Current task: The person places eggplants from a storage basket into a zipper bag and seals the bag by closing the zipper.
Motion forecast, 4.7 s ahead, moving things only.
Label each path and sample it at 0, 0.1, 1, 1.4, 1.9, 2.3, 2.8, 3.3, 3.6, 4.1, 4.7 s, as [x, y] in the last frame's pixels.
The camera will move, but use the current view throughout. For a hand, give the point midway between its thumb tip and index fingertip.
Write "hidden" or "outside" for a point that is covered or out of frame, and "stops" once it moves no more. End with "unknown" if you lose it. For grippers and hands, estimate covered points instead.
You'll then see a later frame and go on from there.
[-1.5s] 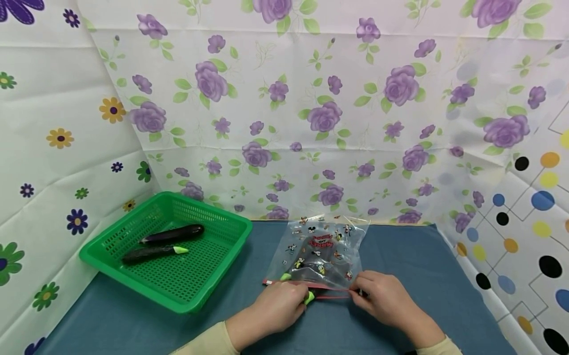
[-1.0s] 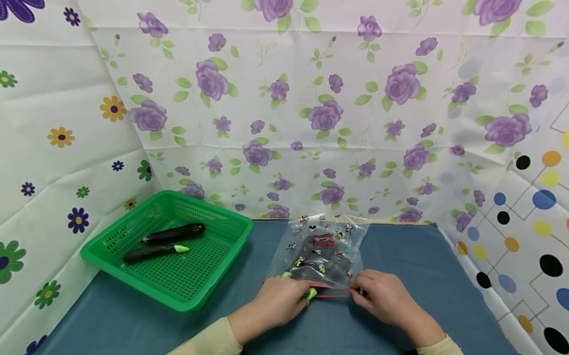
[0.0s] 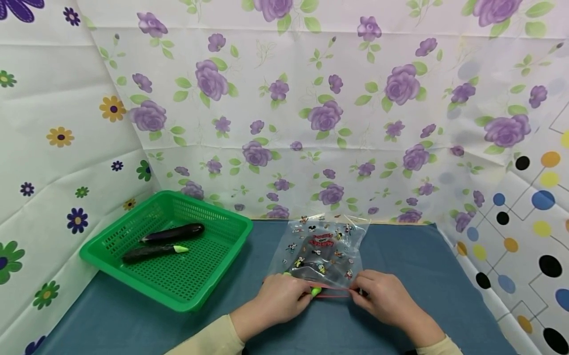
left hand: [308, 293] [308, 293] [298, 288] [286, 271] [267, 253] [248, 239] [230, 237] [212, 232] [205, 231] [193, 231] [180, 235]

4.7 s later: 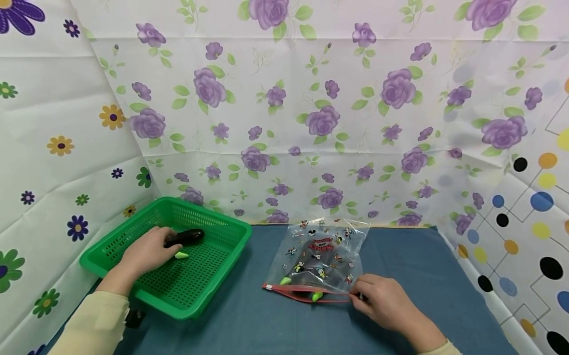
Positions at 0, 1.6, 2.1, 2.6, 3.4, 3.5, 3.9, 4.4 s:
dark eggplant with green stem: [156, 258] [156, 261] [158, 262] [160, 263] [172, 255] [174, 255] [181, 252] [188, 249]
left hand: [179, 240] [170, 262] unknown

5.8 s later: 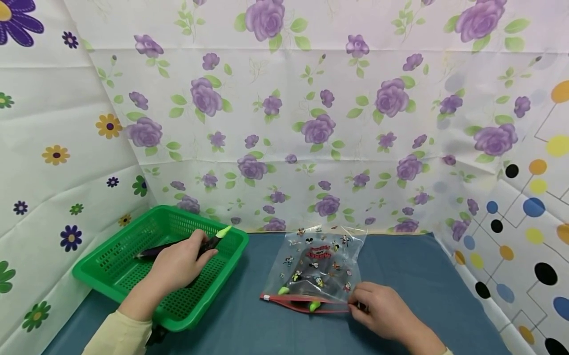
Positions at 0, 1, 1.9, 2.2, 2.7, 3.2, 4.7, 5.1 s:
dark eggplant with green stem: [202, 251] [221, 255] [237, 263] [246, 271] [256, 284] [262, 288] [279, 304] [286, 310]
left hand: [211, 249] [231, 252] [247, 258] [254, 267] [266, 280] [271, 287] [284, 305] [289, 310]

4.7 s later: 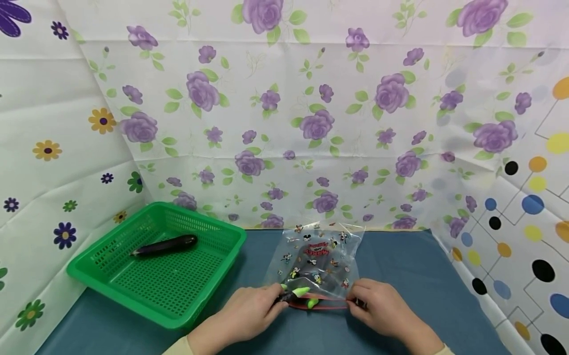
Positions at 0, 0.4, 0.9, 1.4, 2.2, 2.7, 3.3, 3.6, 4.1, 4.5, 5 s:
dark eggplant with green stem: [276, 302] [284, 307] [287, 310] [292, 312] [300, 315] [300, 312] stops
left hand: [282, 303] [287, 308] [288, 310] [294, 311] [302, 313] [302, 309] [302, 307] [300, 306] [297, 305] stops

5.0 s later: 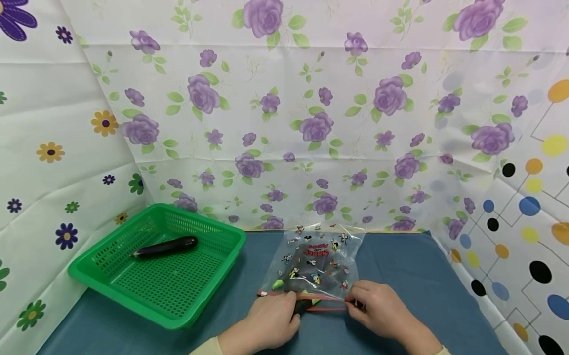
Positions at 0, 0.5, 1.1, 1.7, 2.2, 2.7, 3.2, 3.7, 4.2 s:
dark eggplant with green stem: [296, 311] [294, 309] [296, 308] [298, 307] [298, 306] [303, 304] [304, 304] [311, 303] [311, 303]

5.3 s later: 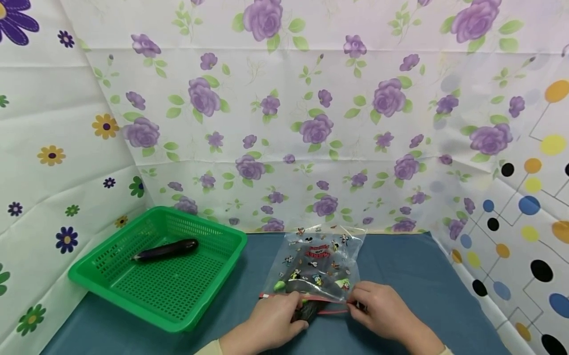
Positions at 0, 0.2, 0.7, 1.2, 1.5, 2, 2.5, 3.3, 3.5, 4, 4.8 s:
dark eggplant with green stem: [318, 301] [321, 299] [326, 296] [330, 294] stops
left hand: [302, 314] [304, 314] [306, 313] [306, 312] [307, 312] [307, 310] [305, 308] [297, 292] [293, 288] [278, 273] [253, 261]

